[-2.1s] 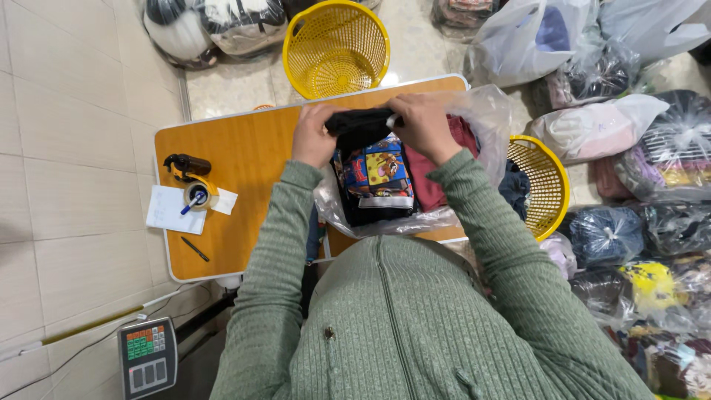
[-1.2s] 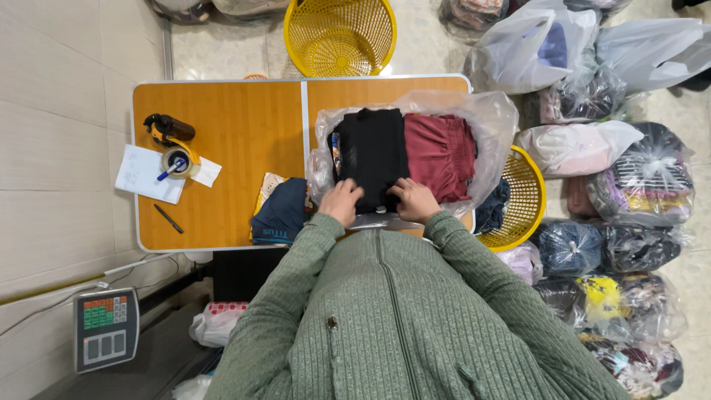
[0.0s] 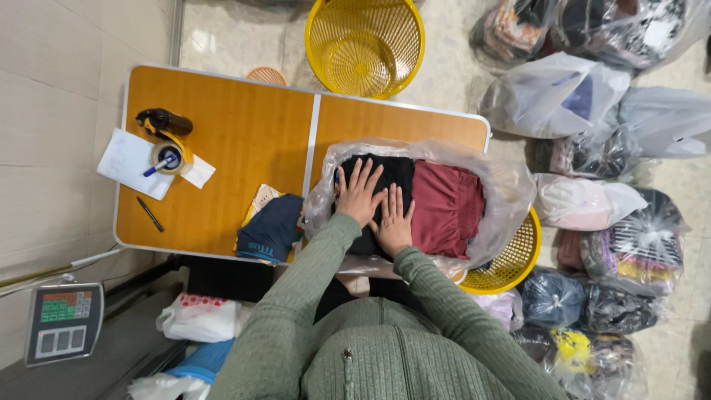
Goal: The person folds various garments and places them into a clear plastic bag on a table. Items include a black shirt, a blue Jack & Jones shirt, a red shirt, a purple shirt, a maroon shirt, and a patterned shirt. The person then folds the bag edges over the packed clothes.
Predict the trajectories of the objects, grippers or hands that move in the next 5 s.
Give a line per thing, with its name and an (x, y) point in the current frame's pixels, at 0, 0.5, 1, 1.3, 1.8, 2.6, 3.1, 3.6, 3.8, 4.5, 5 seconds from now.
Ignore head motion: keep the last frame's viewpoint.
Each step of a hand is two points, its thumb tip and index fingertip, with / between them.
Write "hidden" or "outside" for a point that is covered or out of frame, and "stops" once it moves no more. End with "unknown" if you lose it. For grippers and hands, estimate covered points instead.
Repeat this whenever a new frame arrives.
folded blue garment with lettering: (271, 229) (271, 229) (271, 229) (271, 229) (268, 253) (264, 242) (241, 225) (380, 218) (431, 203) (443, 200) (445, 201)
left hand: (385, 194)/(380, 167) (315, 229)/(314, 210) (248, 274)/(232, 257) (256, 276)/(244, 259) (213, 274)/(199, 262) (218, 273)/(210, 263) (187, 263)/(178, 257) (364, 247)/(363, 234) (436, 245)/(440, 231) (443, 251)/(463, 236) (446, 258)/(448, 251)
right hand: (367, 221)/(387, 190) (317, 239)/(331, 202) (240, 289)/(224, 262) (250, 276)/(246, 252) (246, 249)/(249, 228) (255, 233)/(262, 230) (233, 217)/(233, 216) (405, 211)/(400, 209) (456, 198)/(448, 197) (466, 193)/(482, 171) (450, 195)/(458, 175)

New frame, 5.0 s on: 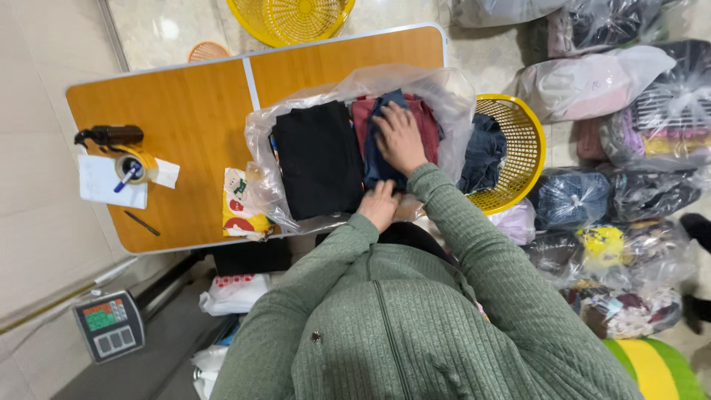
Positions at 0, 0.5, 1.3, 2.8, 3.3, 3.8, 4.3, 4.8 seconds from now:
folded blue garment with lettering: (386, 142) (389, 141) (375, 152) (375, 152) (375, 152) (375, 152) hidden hidden
yellow patterned garment: (244, 204) (244, 204) (244, 204) (241, 224) (222, 199) (361, 119) (394, 105) (395, 102)
left hand: (394, 206)/(396, 197) (381, 206)/(382, 197) (226, 235)/(210, 226) (200, 243)/(197, 233) (185, 216)/(185, 206) (329, 106)/(341, 98) (351, 92)/(371, 79) (390, 140)/(390, 97)
right hand: (377, 138)/(378, 113) (373, 176)/(370, 123) (233, 242)/(201, 231) (225, 224)/(223, 218) (237, 210)/(237, 194) (390, 157)/(397, 139) (380, 163)/(386, 130) (413, 138)/(419, 113)

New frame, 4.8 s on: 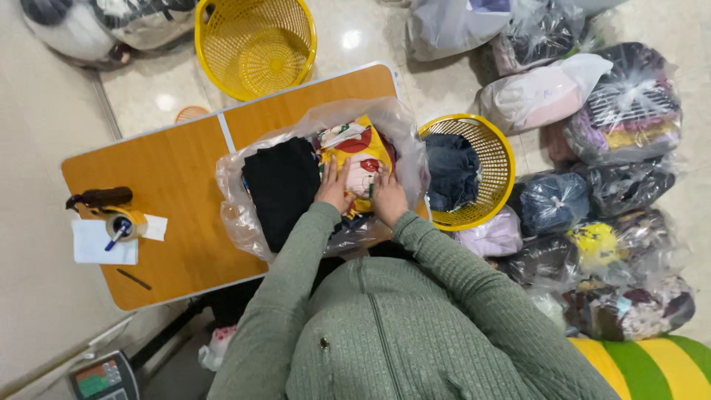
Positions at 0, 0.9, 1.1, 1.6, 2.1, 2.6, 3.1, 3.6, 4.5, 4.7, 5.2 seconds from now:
yellow patterned garment: (355, 159) (357, 172) (350, 172) (344, 175) (342, 191) stops
large clear plastic bag: (322, 178) (322, 178) (322, 178) (322, 178) (322, 178) (322, 178) (334, 187) (362, 181) (304, 206) (297, 214) (301, 208)
left hand: (354, 196)/(347, 158) (377, 162)/(371, 135) (360, 172)/(355, 146) (354, 188)/(345, 167) (301, 186)/(281, 167) (307, 182)/(289, 162) (253, 193)/(207, 192) (277, 199)/(275, 200) (184, 218)/(185, 218) (186, 220)/(183, 219) (300, 201)/(290, 177)
right hand: (377, 191)/(378, 167) (388, 130)/(386, 111) (368, 190)/(360, 160) (365, 195)/(356, 169) (350, 204)/(368, 160) (346, 204)/(361, 161) (411, 167)/(460, 139) (466, 147)/(471, 150) (415, 190)/(410, 193) (408, 196)/(407, 197) (377, 189)/(404, 147)

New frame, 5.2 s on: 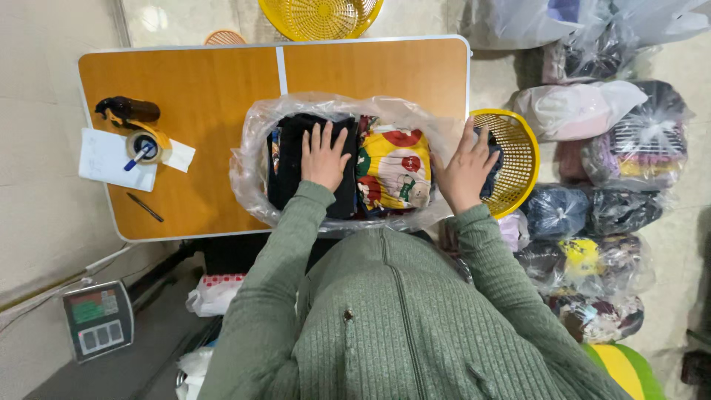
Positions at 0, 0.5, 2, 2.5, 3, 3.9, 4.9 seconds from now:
yellow patterned garment: (393, 168) (393, 168) (387, 180) (393, 172) (398, 158) (404, 139) (372, 155)
large clear plastic bag: (347, 162) (357, 165) (334, 181) (334, 181) (334, 181) (339, 155) (346, 159)
left hand: (347, 155)/(342, 127) (344, 149)/(334, 113) (380, 177)/(405, 142) (385, 181)/(399, 157) (393, 152)/(387, 132) (403, 152)/(399, 137) (390, 192)/(387, 173)
right hand: (432, 158)/(477, 119) (478, 121)/(485, 114) (384, 183)/(407, 165) (415, 161)/(419, 145) (429, 149)/(416, 145) (445, 129)/(466, 102) (475, 132)/(475, 106)

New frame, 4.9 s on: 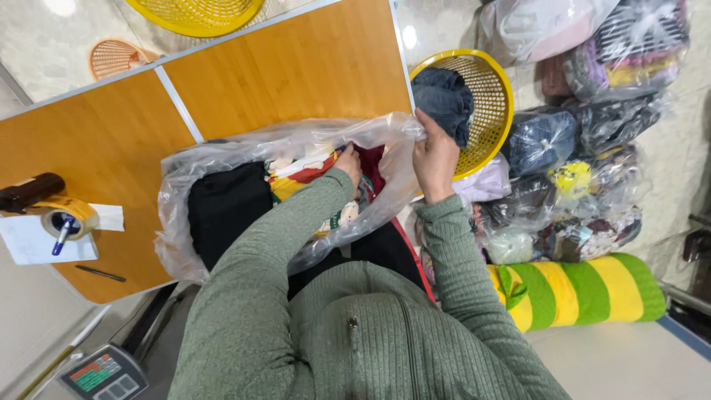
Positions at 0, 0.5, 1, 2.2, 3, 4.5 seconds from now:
yellow patterned garment: (317, 183) (347, 191) stops
large clear plastic bag: (289, 196) (285, 197) (284, 188) (308, 194) (312, 225) (274, 199)
left hand: (356, 195)/(349, 172) (367, 210)/(365, 206) (383, 182)/(382, 174) (213, 213)/(206, 215) (275, 217)/(272, 210) (343, 137)/(332, 125)
right hand: (425, 141)/(419, 110) (417, 142)/(410, 111) (401, 151)/(405, 121) (401, 171)/(398, 167) (416, 211)/(468, 175) (325, 144)/(337, 73)

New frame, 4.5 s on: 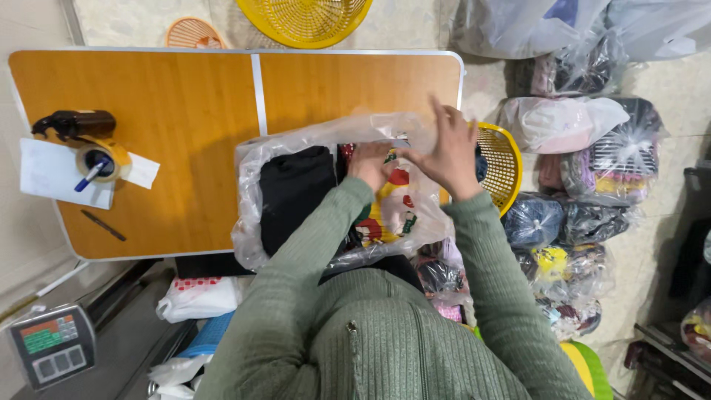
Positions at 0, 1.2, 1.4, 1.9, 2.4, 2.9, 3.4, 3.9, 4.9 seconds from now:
folded black garment: (300, 197) (300, 197) (300, 197) (300, 197) (300, 197) (300, 197) (300, 197) (311, 216) (318, 220)
large clear plastic bag: (342, 191) (358, 221) (358, 221) (356, 214) (353, 223) (346, 231) (353, 230) stops
left hand: (399, 160)/(389, 150) (343, 260)/(332, 222) (341, 257)/(328, 224) (259, 256)/(248, 254) (266, 242)/(216, 227) (231, 240)/(233, 232) (265, 230)/(269, 220) (289, 206)/(262, 200) (287, 208)/(267, 188)
right hand: (402, 155)/(436, 99) (379, 249)/(372, 224) (378, 247)/(373, 221) (412, 257)/(413, 254) (382, 229)/(378, 210) (411, 163)/(406, 166) (372, 220)/(374, 204) (335, 229)/(355, 200) (340, 237)/(358, 210)

